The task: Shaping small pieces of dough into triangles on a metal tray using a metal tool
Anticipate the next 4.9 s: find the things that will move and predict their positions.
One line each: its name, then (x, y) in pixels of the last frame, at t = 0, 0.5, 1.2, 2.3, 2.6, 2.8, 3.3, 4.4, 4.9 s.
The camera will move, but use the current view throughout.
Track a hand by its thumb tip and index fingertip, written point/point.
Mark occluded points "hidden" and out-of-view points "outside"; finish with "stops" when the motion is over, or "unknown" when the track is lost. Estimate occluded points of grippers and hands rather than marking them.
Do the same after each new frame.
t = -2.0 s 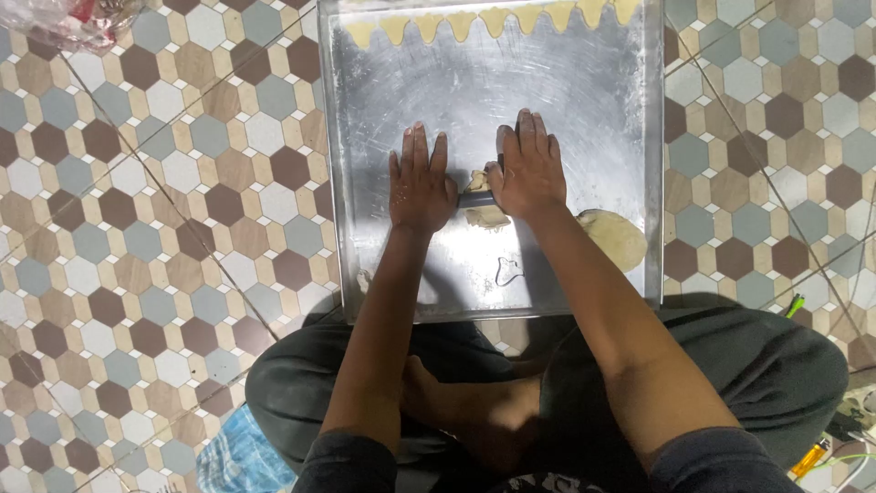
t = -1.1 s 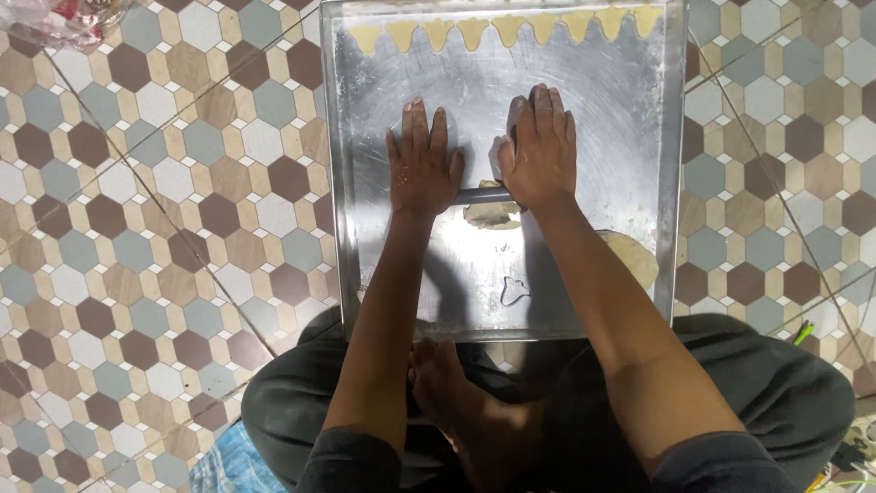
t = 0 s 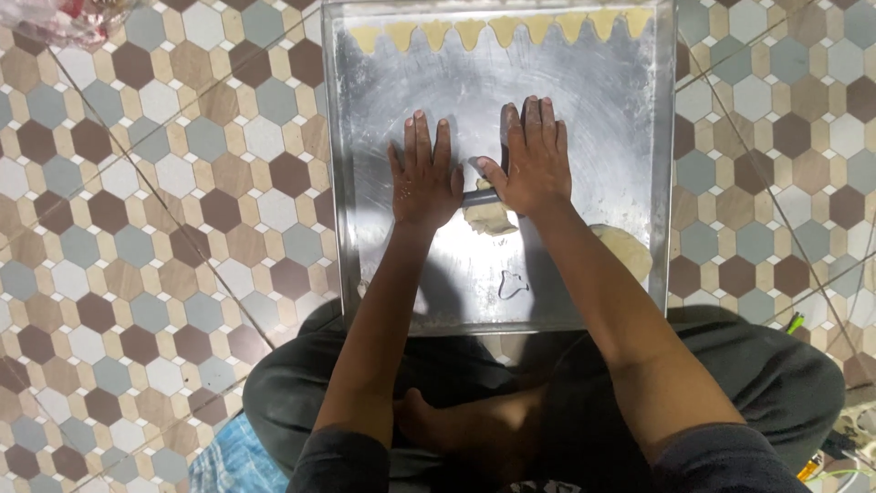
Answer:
dark gray rolling pin: (480, 197) (483, 206) (486, 214) (487, 223) (492, 221) (485, 219) (484, 212) (481, 184) (481, 186)
left hand: (460, 170)/(444, 122) (461, 186)/(449, 140) (465, 203)/(452, 166) (489, 259)/(467, 212) (487, 251)/(465, 209) (478, 235)/(460, 194) (467, 205)/(456, 165) (456, 135)/(436, 101) (461, 143)/(436, 107)
right hand: (479, 159)/(512, 108) (487, 177)/(512, 129) (500, 191)/(529, 157) (508, 244)/(536, 196) (500, 230)/(531, 184) (500, 216)/(527, 171) (497, 188)/(517, 146) (501, 124)/(523, 84) (495, 127)/(524, 81)

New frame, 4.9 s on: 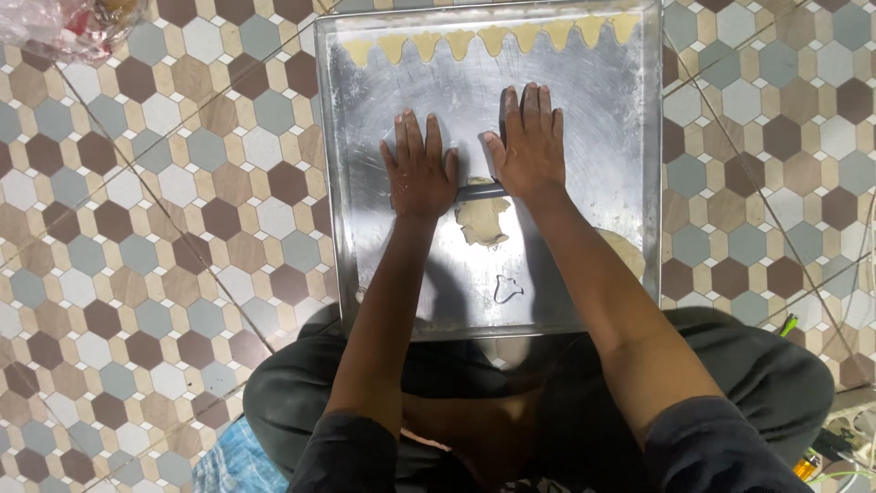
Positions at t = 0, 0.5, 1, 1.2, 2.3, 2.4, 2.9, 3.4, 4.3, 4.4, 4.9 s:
dark gray rolling pin: (475, 192) (476, 214) (480, 222) (482, 224) (478, 216) (479, 216) (475, 195) (475, 182) (474, 198) (475, 205) (480, 232)
left hand: (455, 151)/(429, 117) (456, 197)/(442, 163) (466, 238)/(451, 197) (468, 254)/(452, 209) (465, 208)/(445, 174) (463, 201)/(447, 168) (455, 163)/(437, 129) (453, 138)/(426, 105) (452, 167)/(435, 131) (455, 181)/(440, 147) (466, 241)/(448, 204)
right hand: (487, 135)/(513, 90) (494, 178)/(515, 137) (502, 208)/(525, 168) (504, 219)/(524, 178) (495, 191)/(519, 151) (494, 188)/(521, 145) (485, 149)/(521, 103) (495, 121)/(517, 81) (486, 153)/(510, 107) (483, 167)/(505, 124) (497, 215)/(519, 174)

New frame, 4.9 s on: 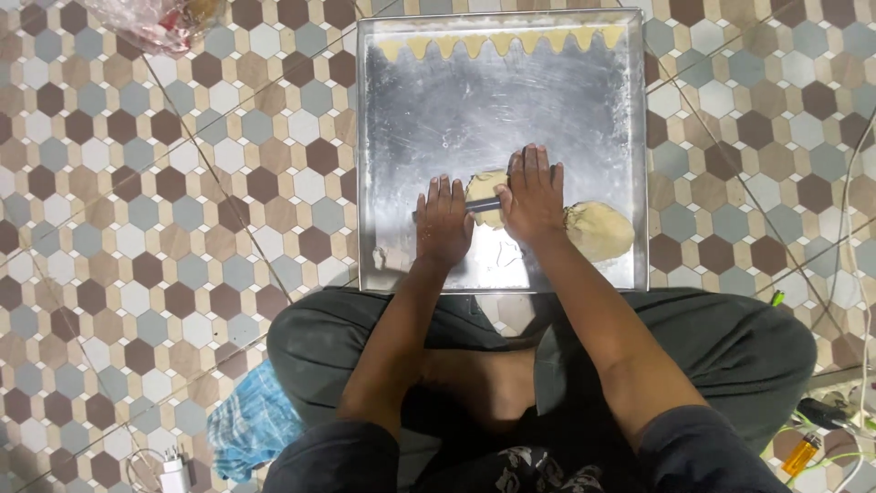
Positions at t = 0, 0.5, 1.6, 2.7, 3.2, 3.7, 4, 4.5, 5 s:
dark gray rolling pin: (483, 205) (483, 196) (479, 167) (487, 209) (481, 201) (476, 186) (472, 189) (486, 213) (478, 194)
left hand: (471, 216)/(457, 182) (469, 197)/(452, 169) (457, 144)/(445, 108) (485, 253)/(458, 210) (473, 213)/(445, 180) (456, 164)/(440, 137) (456, 162)/(442, 133) (489, 203)/(465, 177) (479, 156)/(457, 127)
right hand: (498, 188)/(517, 154) (498, 167)/(511, 134) (486, 116)/(513, 80) (492, 217)/(516, 178) (492, 187)/(510, 156) (479, 151)/(501, 113) (476, 148)/(500, 112) (494, 187)/(510, 156) (483, 143)/(508, 111)

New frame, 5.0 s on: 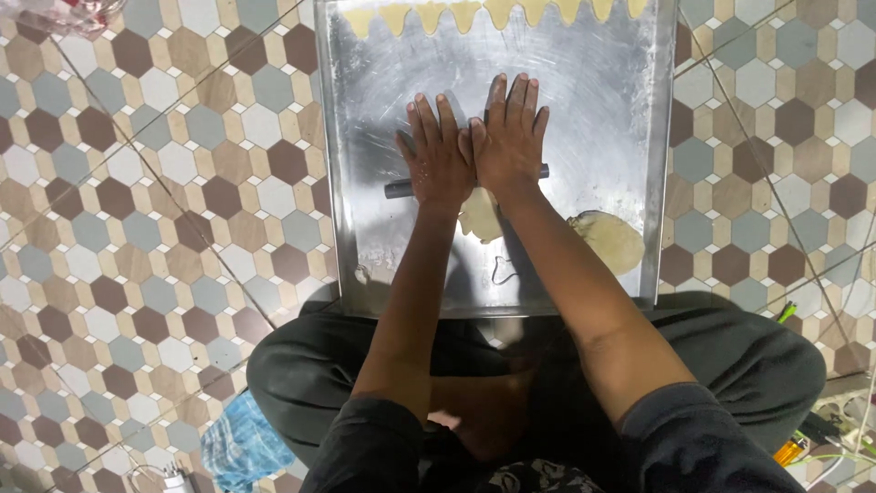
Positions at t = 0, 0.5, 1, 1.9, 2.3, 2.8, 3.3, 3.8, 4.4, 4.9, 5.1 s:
dark gray rolling pin: (467, 181) (474, 202) (469, 176) (469, 189) (473, 203) (468, 165) (468, 159) (478, 210) (476, 194) (463, 152) (462, 146)
left hand: (467, 132)/(440, 97) (478, 186)/(450, 157) (470, 146)/(441, 115) (472, 173)/(444, 139) (481, 201)/(451, 168) (469, 117)/(440, 83) (464, 107)/(436, 74) (486, 205)/(449, 174) (478, 167)/(448, 134) (451, 89)/(415, 61) (459, 75)/(431, 43)
right hand: (472, 120)/(502, 77) (484, 178)/(509, 135) (478, 137)/(502, 91) (479, 165)/(505, 118) (483, 194)/(509, 152) (474, 105)/(500, 58) (472, 93)/(504, 45) (489, 199)/(518, 156) (484, 165)/(508, 118) (465, 79)/(499, 36) (467, 63)/(498, 23)

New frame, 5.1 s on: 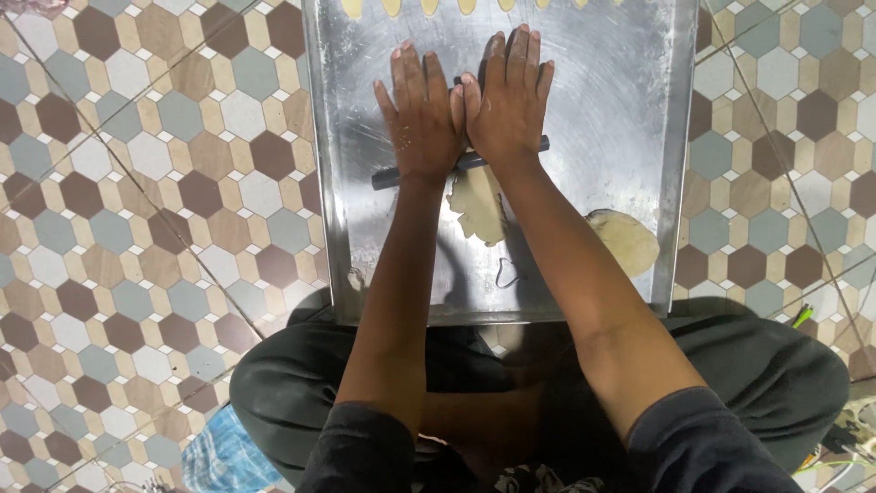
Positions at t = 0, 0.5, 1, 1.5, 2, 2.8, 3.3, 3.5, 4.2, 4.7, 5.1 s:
dark gray rolling pin: (461, 162) (469, 212) (480, 236) (459, 213) (454, 201) (470, 229) (458, 195) (458, 188) (464, 234) (456, 221) (454, 198)
left hand: (459, 89)/(430, 56) (464, 183)/(436, 151) (485, 249)/(450, 212) (442, 193)/(410, 165) (427, 160)/(396, 133) (462, 219)/(427, 189) (433, 148)/(401, 119) (429, 132)/(395, 102) (463, 232)/(439, 192) (446, 210)/(417, 175) (426, 157)/(393, 128)
right hand: (467, 77)/(500, 36) (480, 183)/(504, 141) (491, 241)/(509, 192) (440, 183)/(451, 130) (429, 144)/(447, 91) (464, 213)/(487, 166) (437, 133)/(463, 83) (433, 115)/(461, 65) (464, 220)/(489, 173) (457, 204)/(464, 156) (437, 149)/(449, 94)

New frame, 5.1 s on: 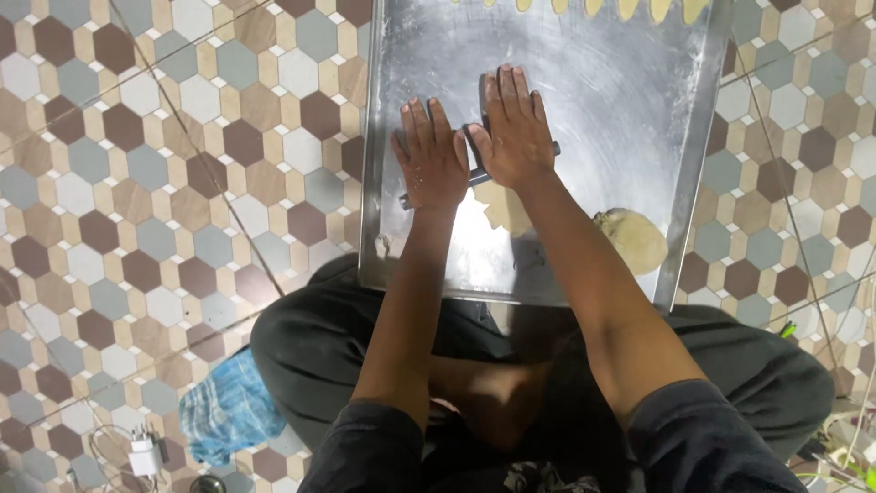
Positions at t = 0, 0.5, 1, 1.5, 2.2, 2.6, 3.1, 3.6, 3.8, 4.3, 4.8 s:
dark gray rolling pin: (480, 175) (472, 164) (483, 205) (480, 195) (475, 160) (475, 159) (471, 153) (470, 160) (472, 159) (469, 153) (474, 159)
left hand: (459, 134)/(432, 102) (474, 150)/(453, 112) (490, 256)/(483, 199) (490, 223)/(477, 177) (477, 123)/(458, 91) (484, 118)/(460, 83) (482, 121)/(462, 82) (480, 119)/(459, 80) (482, 119)/(460, 80) (479, 104)/(456, 71) (485, 128)/(463, 87)
right hand: (473, 126)/(491, 77) (471, 104)/(500, 57) (494, 198)/(516, 154) (491, 181)/(510, 137) (489, 87)/(513, 45) (485, 80)/(517, 40) (485, 83)/(520, 40) (485, 89)/(512, 46) (488, 124)/(511, 79) (484, 110)/(508, 69) (491, 132)/(515, 91)

